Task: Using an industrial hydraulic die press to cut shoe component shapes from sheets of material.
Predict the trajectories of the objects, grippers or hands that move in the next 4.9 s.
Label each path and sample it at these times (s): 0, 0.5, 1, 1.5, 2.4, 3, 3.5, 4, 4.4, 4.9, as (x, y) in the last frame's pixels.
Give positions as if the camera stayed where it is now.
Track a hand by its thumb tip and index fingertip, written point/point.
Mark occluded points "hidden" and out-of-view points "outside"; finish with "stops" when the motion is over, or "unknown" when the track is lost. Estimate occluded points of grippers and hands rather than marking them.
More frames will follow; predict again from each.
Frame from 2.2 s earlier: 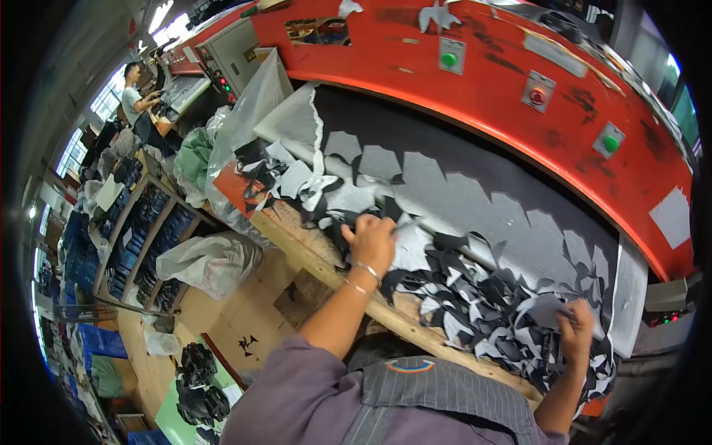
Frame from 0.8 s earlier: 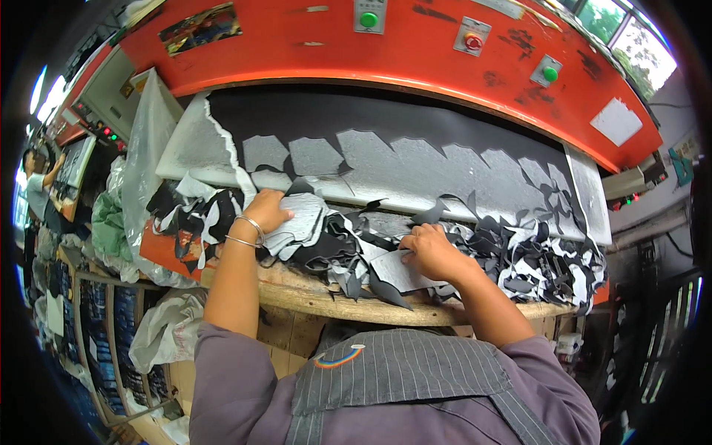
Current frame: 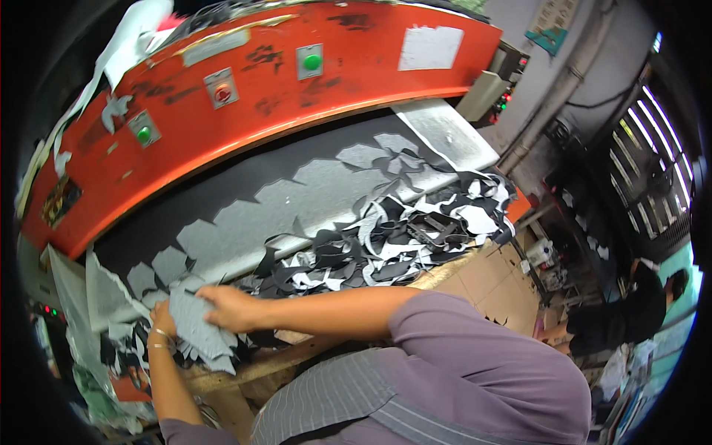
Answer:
stack of grey and black cut pieces: (200, 332) (189, 328) (290, 400) outside hidden hidden hidden hidden hidden hidden
small black cut piece: hidden hidden hidden hidden (323, 341) (323, 341) (313, 325) (300, 350) outside hidden
left hand: (180, 325)/(175, 314) (178, 320)/(171, 319) (278, 406)/(279, 395) outside (355, 412)/(354, 409) outside (363, 394)/(355, 400) (387, 439)/outside (382, 435)/(376, 441) outside
right hand: (201, 326)/(194, 307) (200, 323)/(201, 310) (367, 157)/(368, 145) (442, 106)/(449, 96) (442, 159)/(438, 138) (353, 365)/(356, 362) (317, 336)/(324, 328) (305, 353)/(303, 346) outside outside/(296, 444)

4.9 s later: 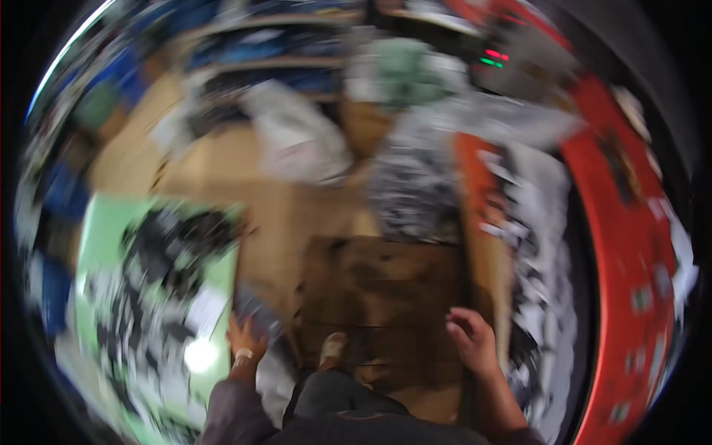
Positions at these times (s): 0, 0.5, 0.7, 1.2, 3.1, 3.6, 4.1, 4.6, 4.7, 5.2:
metal cutting die: hidden hidden hidden hidden hidden hidden hidden (603, 271) (604, 252) (608, 247)
large black material sheet: (578, 261) (578, 261) (621, 383) (599, 400) (578, 376) (578, 362) (590, 347) (582, 336) stops
left hand: (266, 336)/(251, 315) (570, 293)/(585, 278) (555, 306)/(562, 290) (575, 277)/(586, 269) (604, 217)/(597, 212) (602, 208)/(596, 193) (585, 241)/(587, 232) (593, 242)/(603, 228) (592, 240)/(605, 221) (593, 241)/(606, 219)
right hand: (449, 324)/(453, 310) (546, 433)/(552, 434) outside outside outside outside outside (613, 274)/(610, 279) (615, 253)/(611, 258) (597, 263)/(615, 264)

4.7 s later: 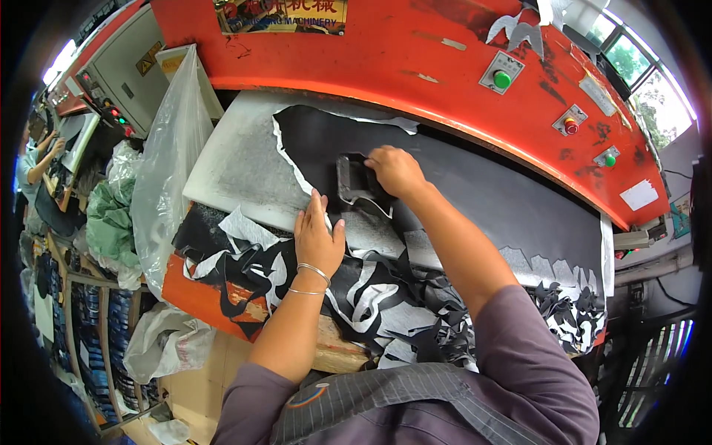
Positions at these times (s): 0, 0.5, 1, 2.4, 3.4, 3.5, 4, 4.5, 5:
metal cutting die: (364, 184) (358, 180) (358, 181) hidden (354, 251) (345, 245) (310, 162) (320, 162) (323, 158)
perforated black cut piece with grey back: hidden hidden hidden hidden (335, 266) (332, 285) (314, 324) stops
left hand: (341, 224)/(317, 190) (342, 221)/(315, 187) (340, 225)/(315, 194) (358, 353)/(351, 352) (350, 270)/(327, 222) (334, 267)/(325, 238) (306, 212)/(284, 181) (298, 188)/(270, 161) (298, 192)/(270, 164)
right hand: (371, 163)/(377, 166) (375, 218)/(388, 169) (380, 215)/(387, 170) (447, 346)/(461, 315) (359, 286)/(357, 258) (361, 276)/(356, 247) (338, 181)/(330, 146) (358, 182)/(357, 147) (382, 204)/(391, 155)

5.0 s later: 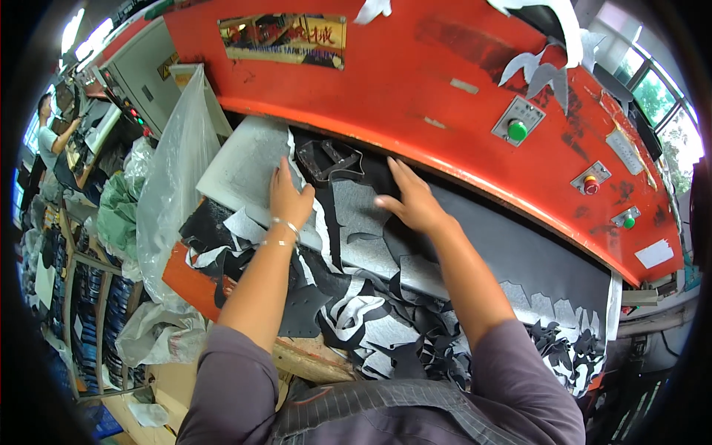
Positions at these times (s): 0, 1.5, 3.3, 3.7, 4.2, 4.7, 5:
metal cutting die: (329, 160) hidden (352, 142) (355, 150) (431, 167) (389, 292) (401, 312)
sliding press table with white cutting board: (400, 284) (412, 270) (420, 283) stops
perforated black cut piece with grey back: hidden hidden hidden hidden (433, 175) (379, 310) (375, 315)
left hand: (303, 188)/(281, 159) (323, 350)/(315, 353) (172, 320)/(184, 316) (186, 344)/(198, 339) (217, 379)/(234, 375) (386, 338)/(346, 276) (418, 335)/(395, 293)
right hand: (377, 207)/(391, 162) (368, 217)/(373, 181) (367, 158)/(360, 131) (354, 167)/(362, 140) (451, 196)/(438, 186) (411, 331)/(387, 312) (423, 355)/(409, 327)

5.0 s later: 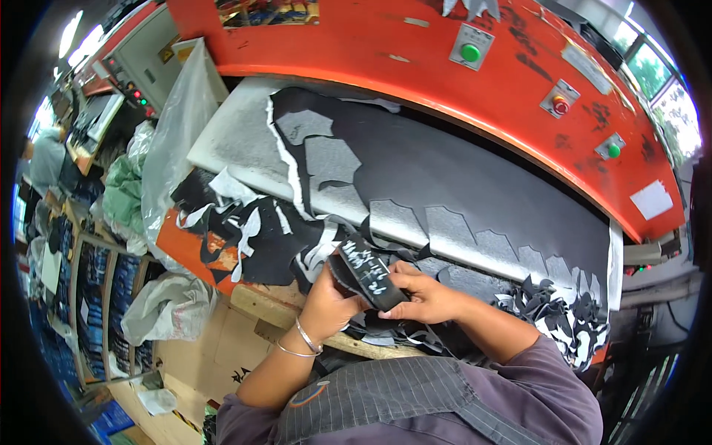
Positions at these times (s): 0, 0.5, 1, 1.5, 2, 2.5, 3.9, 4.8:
metal cutting die: (368, 275) (333, 253) (398, 176) (395, 176) (395, 174) (393, 175) hidden (390, 177)
sliding press table with white cutting board: (412, 250) (412, 250) (412, 250) (412, 250) (412, 250) (412, 250) (411, 243) (390, 241)
perforated black cut piece with grey back: (345, 278) (316, 266) (279, 218) (279, 205) stops
left hand: (379, 297)/(358, 254) (335, 269)/(316, 246) (255, 214)/(238, 185) (359, 195)/(359, 159) (360, 184)/(360, 156) (354, 189)/(357, 159) (320, 318)/(307, 318) (365, 229)/(366, 199)
right hand: (386, 320)/(373, 290) (341, 294)/(338, 264) (398, 205)/(401, 182) (417, 210)/(427, 171) (413, 213)/(429, 173) (415, 213)/(424, 172) (377, 373)/(386, 342) (396, 209)/(395, 177)

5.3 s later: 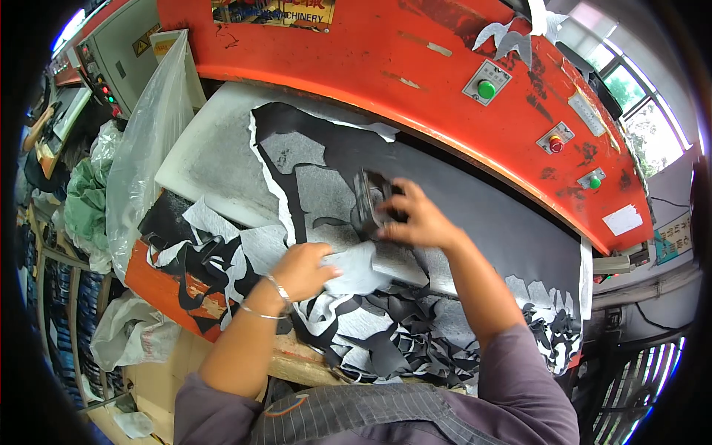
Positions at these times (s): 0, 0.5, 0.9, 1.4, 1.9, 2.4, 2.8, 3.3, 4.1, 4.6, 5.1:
metal cutting die: (378, 205) (368, 160) (366, 162) hidden hidden hidden (339, 225) (331, 172) (365, 274) (443, 213) (440, 211)
sliding press table with white cutting board: (389, 280) (389, 280) (389, 280) (389, 280) (389, 280) (399, 236) (382, 282) stops
perforated black cut piece with grey back: hidden hidden hidden hidden hidden hidden hidden hidden (339, 301) (341, 293) (314, 265)
left hand: (337, 275)/(330, 259) (353, 216)/(350, 194) (349, 219)/(346, 198) (443, 179)/(440, 177) (434, 275)/(415, 272) (313, 365)/(304, 361) (324, 369)/(317, 361) (331, 261)/(317, 223) (338, 269)/(341, 262) (363, 248)/(363, 222) (403, 242)/(405, 218)
right hand: (382, 238)/(381, 208) (386, 195)/(397, 154) (387, 196)/(397, 157) (613, 228)/(613, 214) (614, 266)/(621, 256) (354, 353)/(348, 324) (387, 305)/(399, 250) (348, 201)/(356, 173) (371, 312)/(361, 277) (443, 237)/(443, 216) (450, 246)/(465, 213)

